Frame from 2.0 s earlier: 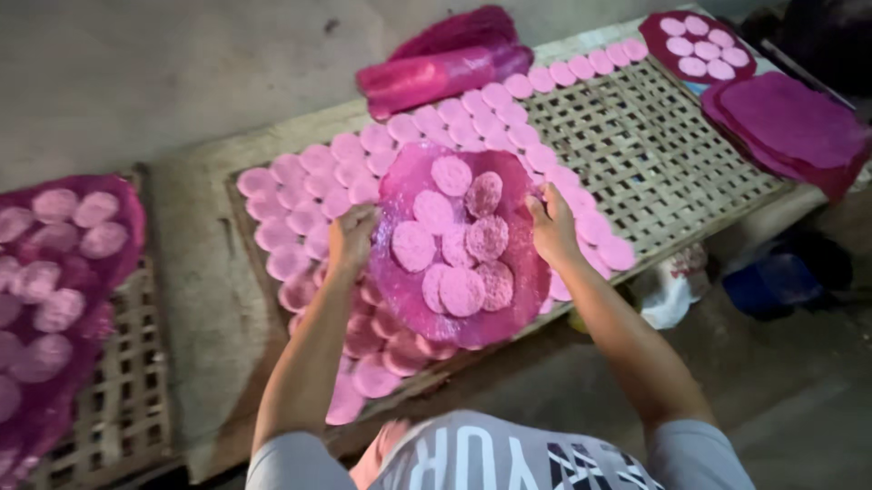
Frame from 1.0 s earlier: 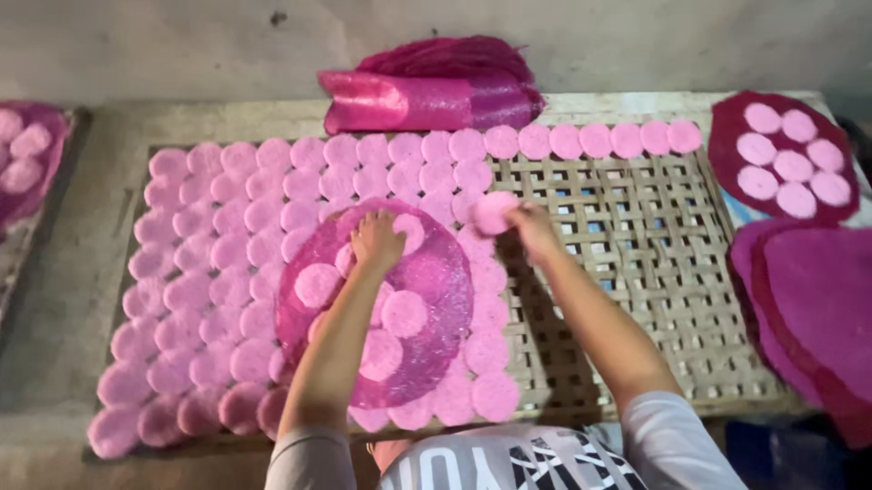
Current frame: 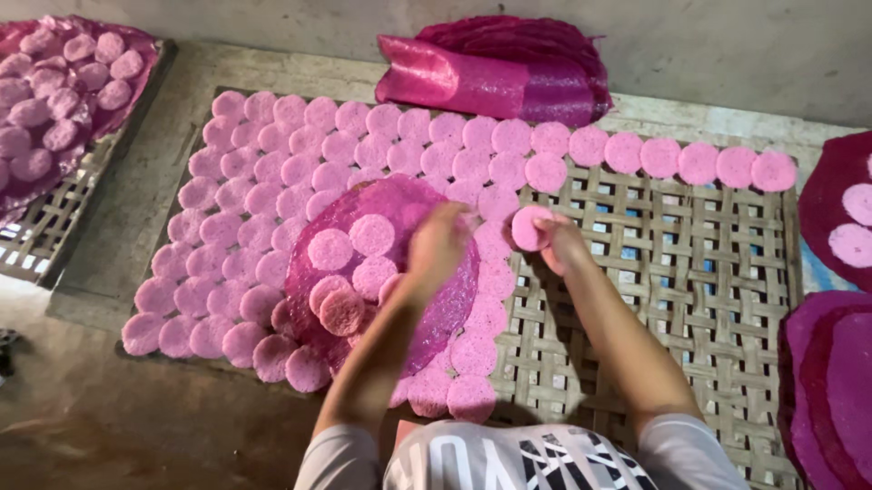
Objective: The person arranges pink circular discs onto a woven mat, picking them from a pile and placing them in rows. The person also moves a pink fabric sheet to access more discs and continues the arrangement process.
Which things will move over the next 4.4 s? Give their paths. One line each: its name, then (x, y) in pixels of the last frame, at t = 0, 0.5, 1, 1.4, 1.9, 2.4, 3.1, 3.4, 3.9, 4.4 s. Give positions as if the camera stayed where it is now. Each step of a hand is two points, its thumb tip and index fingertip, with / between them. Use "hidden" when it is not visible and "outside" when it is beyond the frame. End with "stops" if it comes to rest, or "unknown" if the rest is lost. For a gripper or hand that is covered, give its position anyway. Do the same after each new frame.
pink disc: (533, 227) (539, 213) (529, 188) stops
pink disc: (372, 234) (376, 237) (508, 237) (527, 233) (524, 222) stops
pink disc: (394, 290) (394, 290) (394, 290) (406, 287) (514, 270) (520, 256) stops
pink disc: (375, 278) (375, 278) (375, 278) (375, 278) (372, 256) (442, 273) (503, 290) (505, 296) (517, 293) (517, 293)
pink disc: (357, 303) (357, 303) (357, 303) (357, 303) (357, 303) (357, 303) (357, 303) (357, 303) (371, 304) (531, 325)
pink disc: (342, 313) (342, 313) (342, 313) (342, 313) (342, 313) (342, 313) (332, 280) (339, 280) (358, 287) (425, 309)
pink disc: (328, 295) (328, 295) (328, 295) (328, 295) (328, 295) (328, 295) (318, 263) (325, 263) (341, 274) (375, 301)
left hand: (462, 228)/(462, 214) (371, 236)/(361, 220) (408, 276)/(405, 250) (391, 286)/(393, 279) (374, 260)/(367, 231) (438, 290)/(434, 271) (328, 279)/(298, 257) (323, 266)/(301, 255) (354, 290)/(348, 265) (416, 302)/(421, 290)
right hand: (539, 215)/(528, 210) (545, 204)/(561, 187) (517, 234)/(513, 226) (536, 232)/(552, 211) (517, 269)/(520, 254) (511, 270)/(504, 264) (510, 291)/(520, 267) (511, 297)/(522, 275) (416, 327)/(416, 304) (524, 331)/(530, 325)

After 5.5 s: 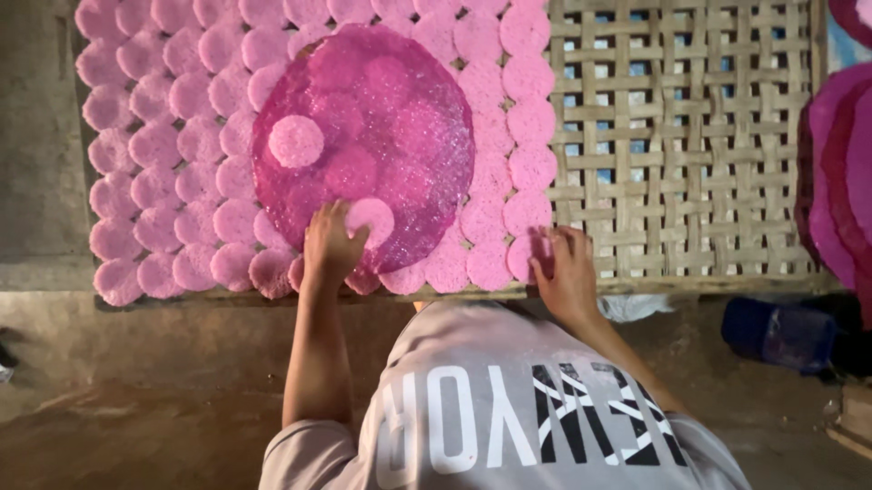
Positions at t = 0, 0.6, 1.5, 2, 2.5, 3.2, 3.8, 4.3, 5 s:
translucent magenta sheet: (364, 150) (364, 150) (364, 150) (349, 161) (364, 170) (558, 63) outside outside outside
pink disc: (368, 222) (584, 71) outside stops
pink disc: (296, 142) (305, 144) (378, 83) (551, 59) (568, 60) (576, 37) (587, 7) stops
pink disc: hidden hidden hidden hidden hidden (381, 94) (374, 70) (443, 76) (569, 79)
pink disc: hidden hidden hidden hidden hidden (435, 109) (435, 109) (435, 109) (418, 129)
left hand: (368, 225)/(350, 200) (347, 153)/(305, 130) (374, 111)/(359, 81) (450, 189)/(428, 141) (443, 192)/(423, 156) (521, 170)/(521, 142) (372, 84)/(350, 57) (435, 99)/(423, 84) (416, 142)/(401, 125)
right hand: (534, 259)/(541, 231) (568, 78)/(568, 60) (484, 88)/(470, 83) (553, 66)/(557, 45) (581, 41)/(598, 25) (622, 93)/(617, 77) outside (552, 131)/(534, 128) (558, 95)/(574, 73)

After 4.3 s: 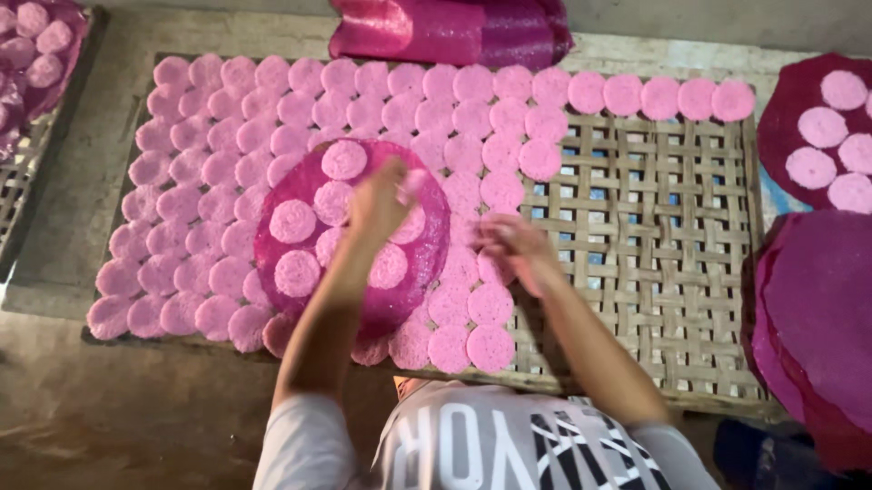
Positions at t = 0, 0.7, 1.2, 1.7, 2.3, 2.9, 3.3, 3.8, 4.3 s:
pink disc: (413, 184) (520, 197) (523, 180) stops
pink disc: (406, 223) (390, 225) (510, 241) (536, 205) stops
pink disc: (386, 265) (386, 265) (379, 267) (411, 270) (535, 256) (540, 238) stops
pink disc: (332, 248) (332, 248) (332, 248) (332, 248) (346, 241) (517, 291) (526, 271) (537, 275) (537, 275)
pink disc: (328, 297) (328, 297) (328, 297) (328, 297) (328, 297) (358, 269) (352, 276) (535, 316) (538, 324)
pink disc: (343, 161) (343, 161) (343, 161) (343, 161) (343, 161) (343, 161) (343, 161) (343, 161) (352, 140)
left hand: (415, 191)/(405, 177) (397, 225)/(385, 208) (377, 260)/(381, 233) (406, 282)/(410, 264) (348, 242)/(332, 224) (384, 278)/(373, 246) (342, 280)/(338, 264) (409, 230)/(408, 211) (347, 148)/(329, 127)
right hand: (521, 225)/(506, 220) (529, 193)/(542, 175) (524, 236)/(522, 222) (510, 244)/(510, 236) (541, 257)/(549, 236) (518, 294)/(519, 272) (534, 272)/(542, 254) (533, 323)/(530, 306) (552, 310)/(561, 289)

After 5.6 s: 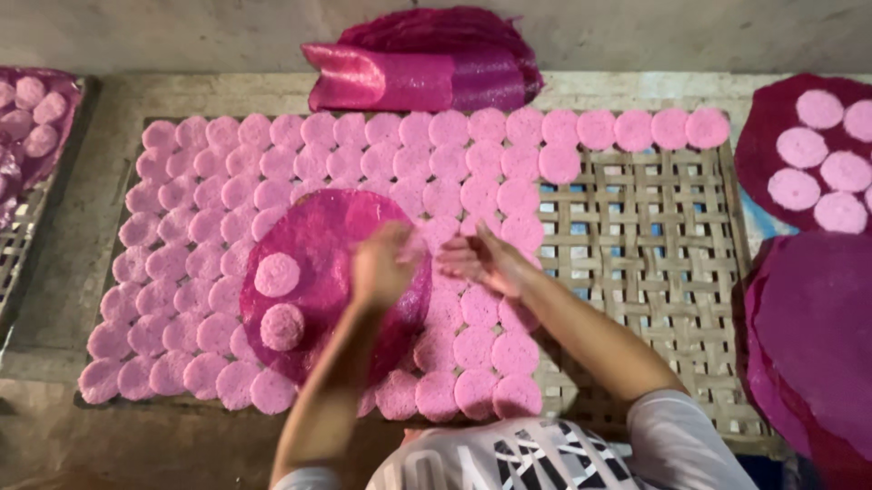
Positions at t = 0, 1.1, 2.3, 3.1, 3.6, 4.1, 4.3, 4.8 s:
deep pink round sheet: (335, 289) (335, 289) (335, 289) (398, 269) (858, 258) (786, 313) stops
pink disc: (413, 248) (549, 185) (549, 185) (549, 185) (549, 185) (549, 185) hidden hidden
pink disc: (277, 275) (374, 237) (553, 215) (553, 215) (553, 215) (553, 215) hidden hidden
pink disc: (282, 327) (282, 327) (450, 305) (551, 251) stops
pink disc: hidden hidden hidden hidden (396, 233) (399, 240) (450, 260) (547, 286)
left hand: (406, 255)/(401, 239) (377, 253)/(373, 247) (458, 323)/(447, 306) (455, 291)/(470, 277) (387, 251)/(379, 225) (393, 235)/(386, 227) (453, 272)/(454, 264) (378, 280)/(371, 255)
right hand: (484, 223)/(461, 235) (461, 232)/(446, 233) (484, 283)/(465, 284) (509, 254)/(504, 240) outside (846, 324)/(860, 321) (559, 303)/(544, 290) (550, 291)/(561, 267)

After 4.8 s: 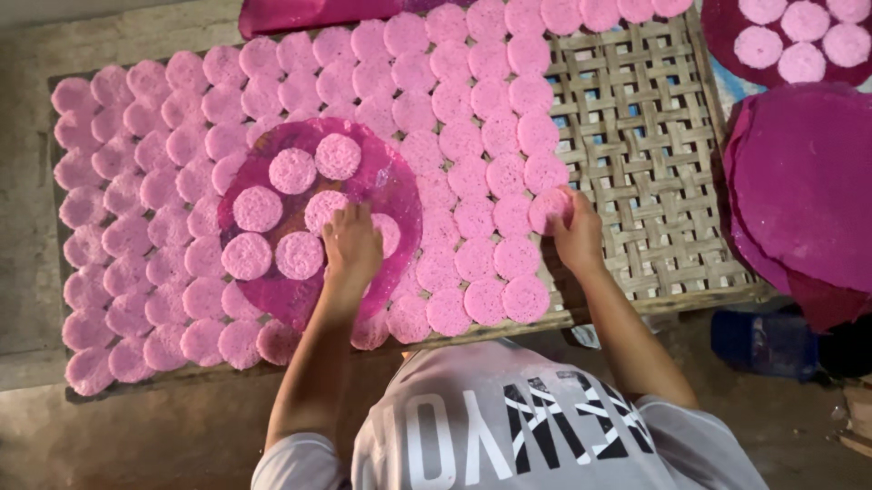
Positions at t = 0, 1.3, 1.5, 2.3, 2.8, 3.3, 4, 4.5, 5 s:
pink disc: (380, 235) (555, 243) (555, 243) hidden hidden hidden hidden hidden hidden
pink disc: hidden (405, 288) (514, 280) (569, 301) (569, 301) (569, 301) hidden hidden hidden
pink disc: (337, 157) (337, 157) (337, 157) (358, 147) (618, 65) (620, 51) (612, 68) stops
pink disc: (326, 212) (326, 212) (326, 212) (326, 212) (350, 208) (372, 204) (458, 185) (637, 77) (657, 64)
pink disc: (292, 171) (292, 171) (292, 171) (292, 171) (292, 171) (292, 171) (292, 171) (320, 188) (333, 190)
left hand: (377, 231)/(365, 206) (416, 288)/(416, 275) (458, 287)/(456, 260) (367, 157)/(354, 146) (402, 190)/(366, 173) (363, 215)/(347, 207) (444, 196)/(443, 185) (313, 188)/(283, 187) (330, 187)/(313, 184)
right hand: (554, 215)/(562, 189) (503, 270)/(494, 264) (526, 283)/(525, 266) (508, 230)/(512, 209) (612, 72)/(613, 61) (608, 63)/(625, 35) (469, 177)/(457, 168) (645, 66)/(640, 53) (654, 57)/(658, 33)

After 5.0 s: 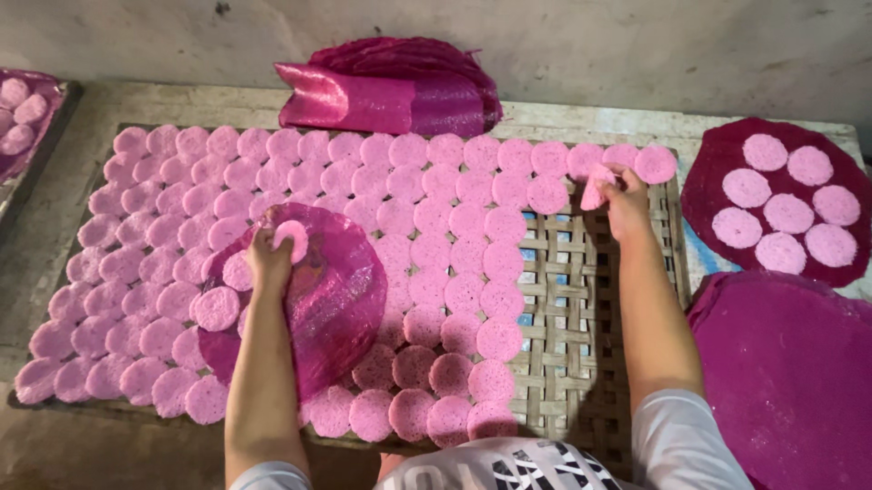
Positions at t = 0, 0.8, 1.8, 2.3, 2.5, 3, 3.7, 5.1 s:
magenta sheet with faded print: (293, 299) (293, 299) (293, 299) (293, 299) (293, 299) (329, 280) (384, 263) (358, 252)
pink disc: (290, 241) (514, 225) (620, 185) (620, 185) (620, 185) (620, 185) (620, 185) hidden
pink disc: (240, 271) (240, 271) (441, 241) (647, 187) (660, 191) (644, 180) stops
pink disc: (217, 308) (217, 308) (217, 308) (218, 291) (223, 285) (268, 237) hidden hidden
pink disc: (260, 300) (260, 300) (260, 300) (260, 300) (260, 300) hidden hidden (403, 254)
left hand: (288, 237)/(274, 232) (452, 264)/(441, 234) (422, 251)/(418, 228) (257, 292)/(233, 278) (230, 288)/(197, 281) (279, 243)/(259, 228) (406, 265)/(409, 232) (334, 268)/(328, 244)
right hand: (597, 181)/(602, 162) (536, 223)/(520, 211) (466, 233)/(444, 242) (648, 189)/(651, 182) (659, 191)/(667, 186) (499, 207)/(496, 191) (425, 246)/(420, 229) (403, 252)/(396, 249)

